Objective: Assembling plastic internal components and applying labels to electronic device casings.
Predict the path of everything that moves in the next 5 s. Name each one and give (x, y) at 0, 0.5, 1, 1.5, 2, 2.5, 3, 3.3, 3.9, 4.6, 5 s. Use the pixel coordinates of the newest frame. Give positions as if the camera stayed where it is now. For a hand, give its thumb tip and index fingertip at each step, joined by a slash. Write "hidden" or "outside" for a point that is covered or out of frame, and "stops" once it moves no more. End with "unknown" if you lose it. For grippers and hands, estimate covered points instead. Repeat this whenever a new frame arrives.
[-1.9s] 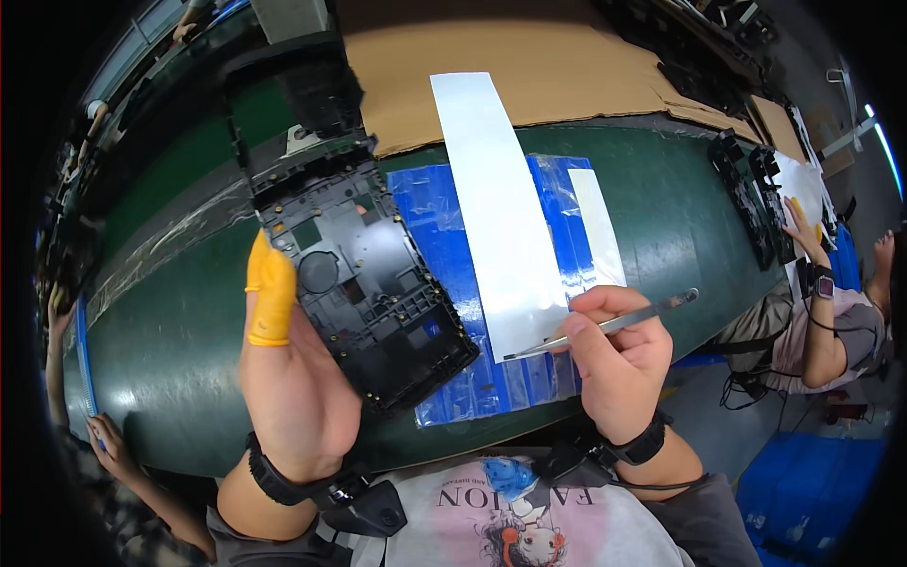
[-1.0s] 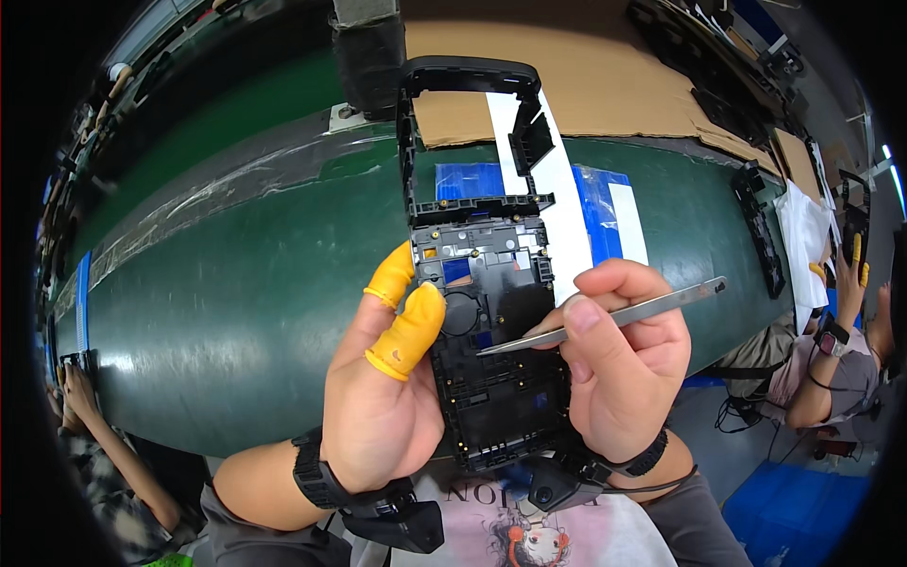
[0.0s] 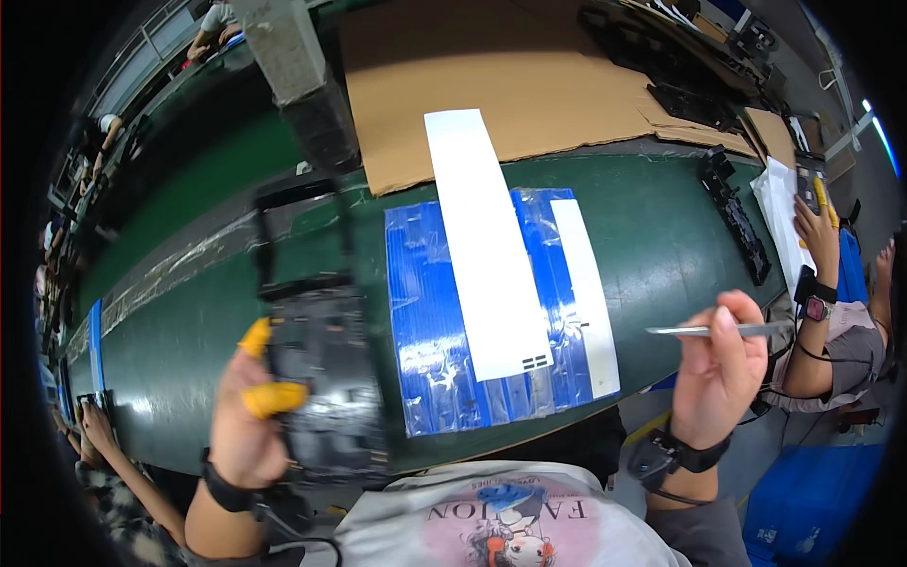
black plastic casing: (320, 340) hidden hidden hidden (165, 203) (165, 203) (165, 203) (165, 203) (165, 203) (165, 203) hidden
black plastic casing: (734, 213) (734, 213) (726, 234) (608, 204) (414, 282) (399, 299) (413, 314) (413, 313) (408, 313) (413, 309) (400, 297)
metal tweezers: (716, 330) (730, 341) (773, 392) (760, 371) (615, 322) (611, 326) (537, 371) (530, 370) (525, 366) (541, 359) (627, 330)
left hand: (284, 366)/(289, 305) (224, 166)/(238, 148) (722, 272)/(717, 261) (627, 164)/(614, 154) (359, 225)/(425, 222) (344, 297)/(358, 255) (368, 325)/(369, 271) (375, 327)/(377, 271) (373, 322)/(378, 266) (432, 416)/(370, 266) (378, 346)/(352, 261)
right hand: (722, 316)/(721, 293) (729, 328)/(730, 313) (776, 381)/(777, 368) (771, 363)/(770, 349) (591, 323)/(592, 308) (581, 329)/(581, 309) (506, 386)/(505, 346) (497, 380)/(498, 345) (500, 372)/(501, 337) (533, 358)/(529, 325) (601, 328)/(602, 306)

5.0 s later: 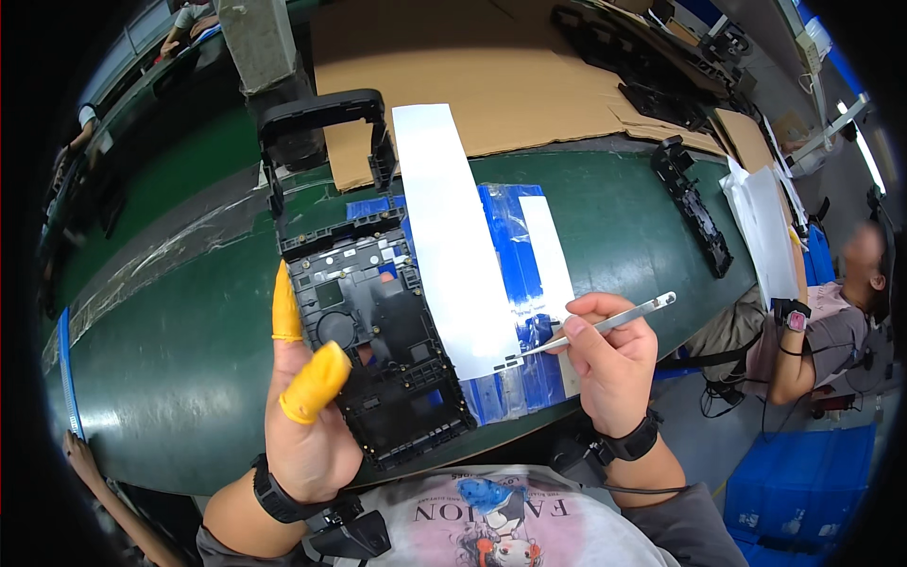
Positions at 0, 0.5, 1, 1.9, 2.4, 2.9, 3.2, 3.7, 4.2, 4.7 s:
black plastic casing: (368, 301) (362, 295) (341, 328) (311, 328) (295, 329) (187, 227) hidden hidden hidden hidden
black plastic casing: (666, 108) (666, 108) (666, 108) (666, 108) (666, 108) (666, 108) (666, 108) (666, 108) (662, 105) (635, 12)
metal tweezers: (601, 326) (594, 322) (506, 342) (495, 339) (486, 333) (685, 305) (693, 321) (677, 320) (693, 337) (682, 337)
left hand: (347, 355)/(315, 263) (287, 308)/(320, 264) (338, 328)/(342, 268) unknown
right hand: (575, 324)/(575, 303) (571, 320)/(569, 300) (476, 347)/(478, 306) (465, 331)/(473, 298) (459, 322)/(463, 293) (680, 295)/(676, 282) (684, 311)/(685, 301) (663, 308)/(664, 298) (678, 318)/(681, 315) (666, 319)/(672, 314)

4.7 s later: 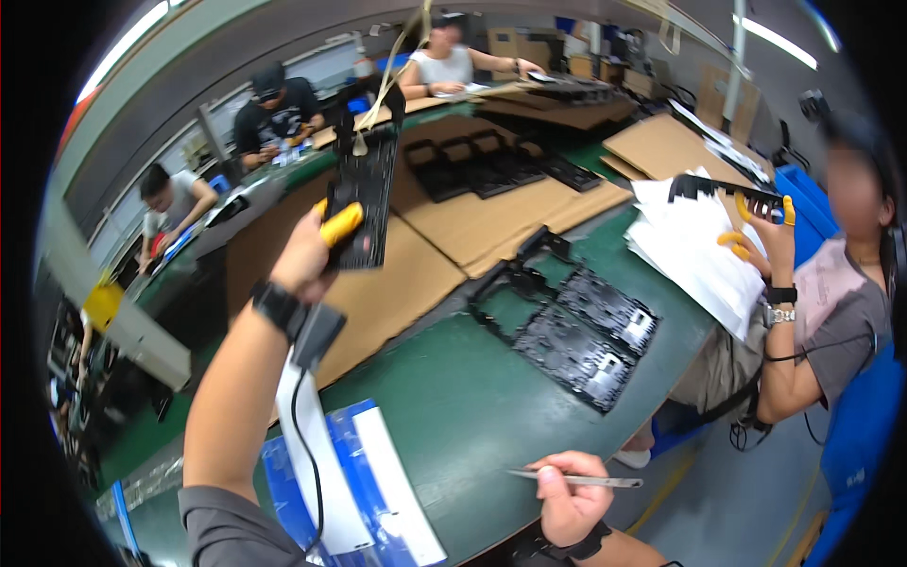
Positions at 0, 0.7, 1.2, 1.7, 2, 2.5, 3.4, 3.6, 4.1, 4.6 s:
black plastic casing: (363, 184) (226, 485) (233, 496) (230, 497) (249, 510) (243, 516) (211, 505) (217, 507) (234, 505) (237, 525)
metal tweezers: (575, 479) (385, 510) (418, 518) (414, 517) (348, 540) (321, 545) (401, 522) (428, 518) (420, 518) (317, 530)
left hand: (356, 213)/(368, 207) (216, 504)/(224, 477) (227, 516)/(222, 486) (219, 512)/(222, 486) (244, 518)/(253, 490) (250, 520)/(260, 489) (262, 561)/(230, 484) (236, 535)/(229, 479) (235, 509)/(238, 481) (259, 525)/(267, 491)
right hand: (548, 468)/(556, 460) (360, 516)/(361, 501) (398, 517)/(398, 500) (394, 521)/(393, 497) (337, 541)/(335, 510) (311, 545)/(309, 519) (387, 520)/(390, 498) (408, 516)/(410, 497) (403, 517)/(404, 499) (304, 531)/(303, 508)

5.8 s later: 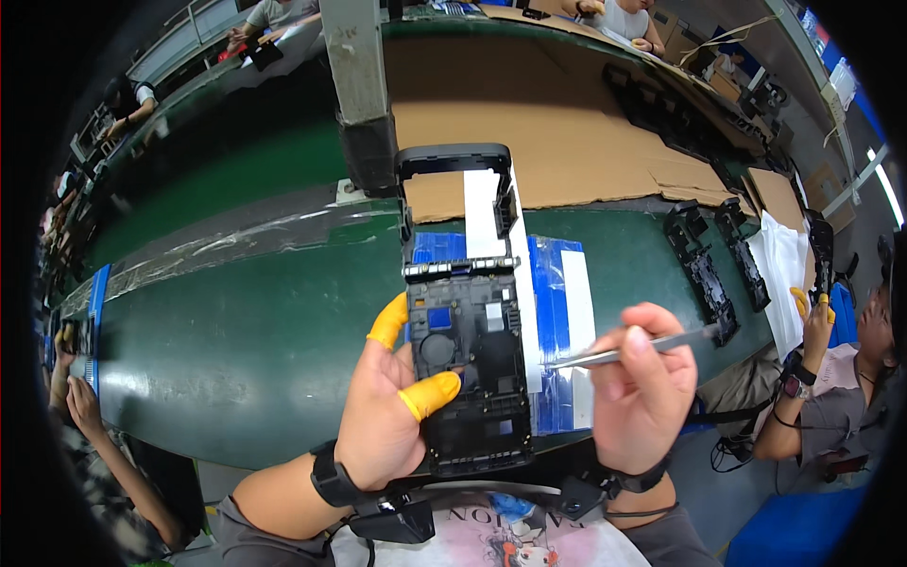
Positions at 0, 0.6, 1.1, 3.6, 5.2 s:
black plastic casing: (465, 323) (248, 199) (244, 170) stops
metal tweezers: (633, 349) (759, 371) (762, 383) hidden (460, 279)
nearly empty white label sheet: (507, 255) (507, 255) (533, 274) hidden hidden
left hand: (458, 387)/(419, 293) (212, 217)/(217, 186) (488, 265)/(472, 231) (355, 393)/(361, 371) (192, 266)/(220, 250)
right hand: (639, 337)/(631, 311) (749, 355)/(748, 342) (744, 374)/(741, 364) unknown

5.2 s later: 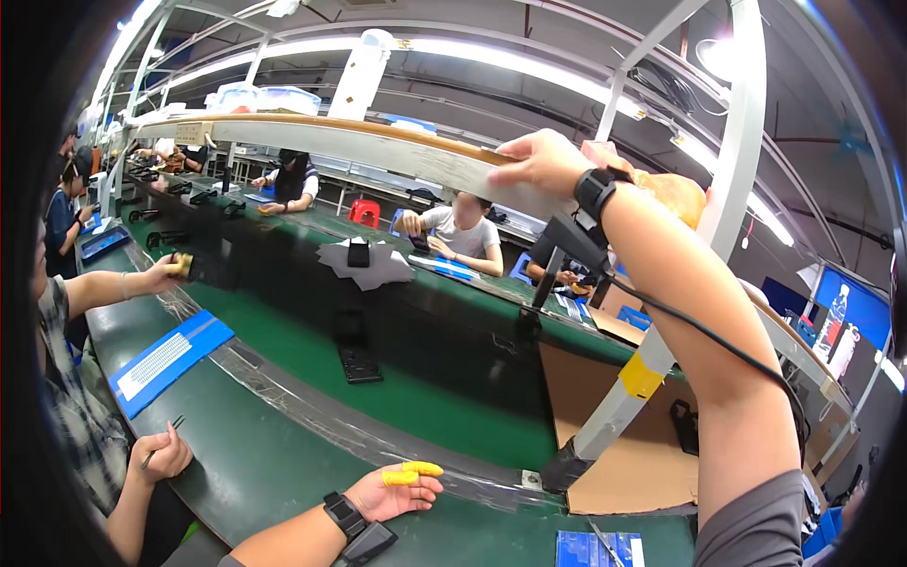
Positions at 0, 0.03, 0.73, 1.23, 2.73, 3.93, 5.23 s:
full sheet of black labels: hidden hidden hidden hidden (412, 488) (436, 518) (401, 548)
bundle of label sheets: hidden hidden (534, 137) (576, 134) (433, 519) (573, 108) hidden
left hand: (410, 469)/(437, 472) (411, 469)/(438, 472) (403, 462)/(431, 464) (404, 461)/(432, 464) (383, 438)/(389, 420) (454, 550)/(470, 523) (387, 458)/(388, 446)
right hand: (495, 177)/(500, 166) (499, 169)/(504, 163) (562, 120)/(568, 127) (610, 112)/(617, 116) (406, 444)/(415, 411) (585, 103)/(586, 99) (438, 491)/(457, 469)

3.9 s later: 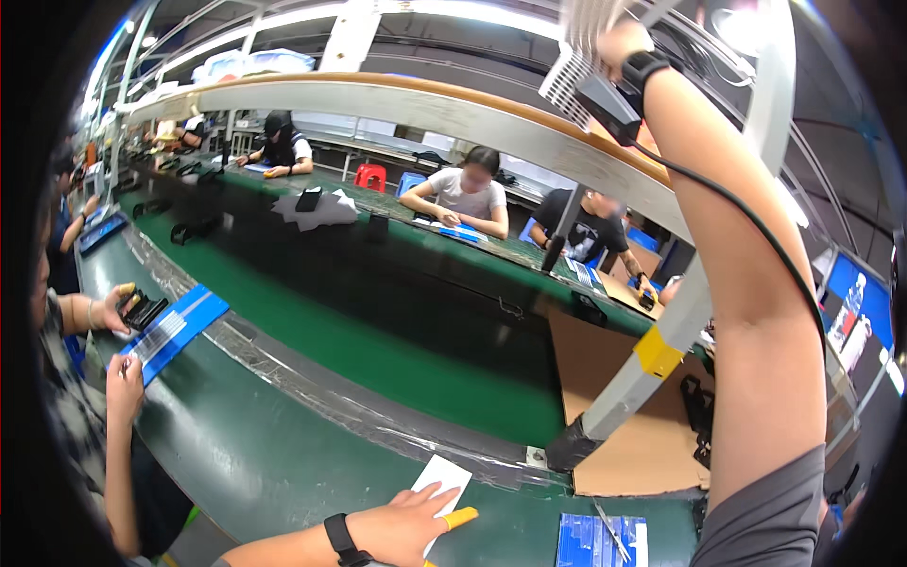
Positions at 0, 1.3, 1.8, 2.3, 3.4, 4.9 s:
full sheet of black labels: (432, 503) (400, 529) (434, 533) outside outside outside
left hand: (451, 537)/(468, 509) (384, 435)/(386, 422) (377, 426)/(384, 414) (617, 535)/(630, 549) outside outside
right hand: (597, 52)/(598, 49) (438, 469)/(460, 446) (486, 473)/(491, 467) outside (635, 532)/(633, 518) outside/(602, 539)

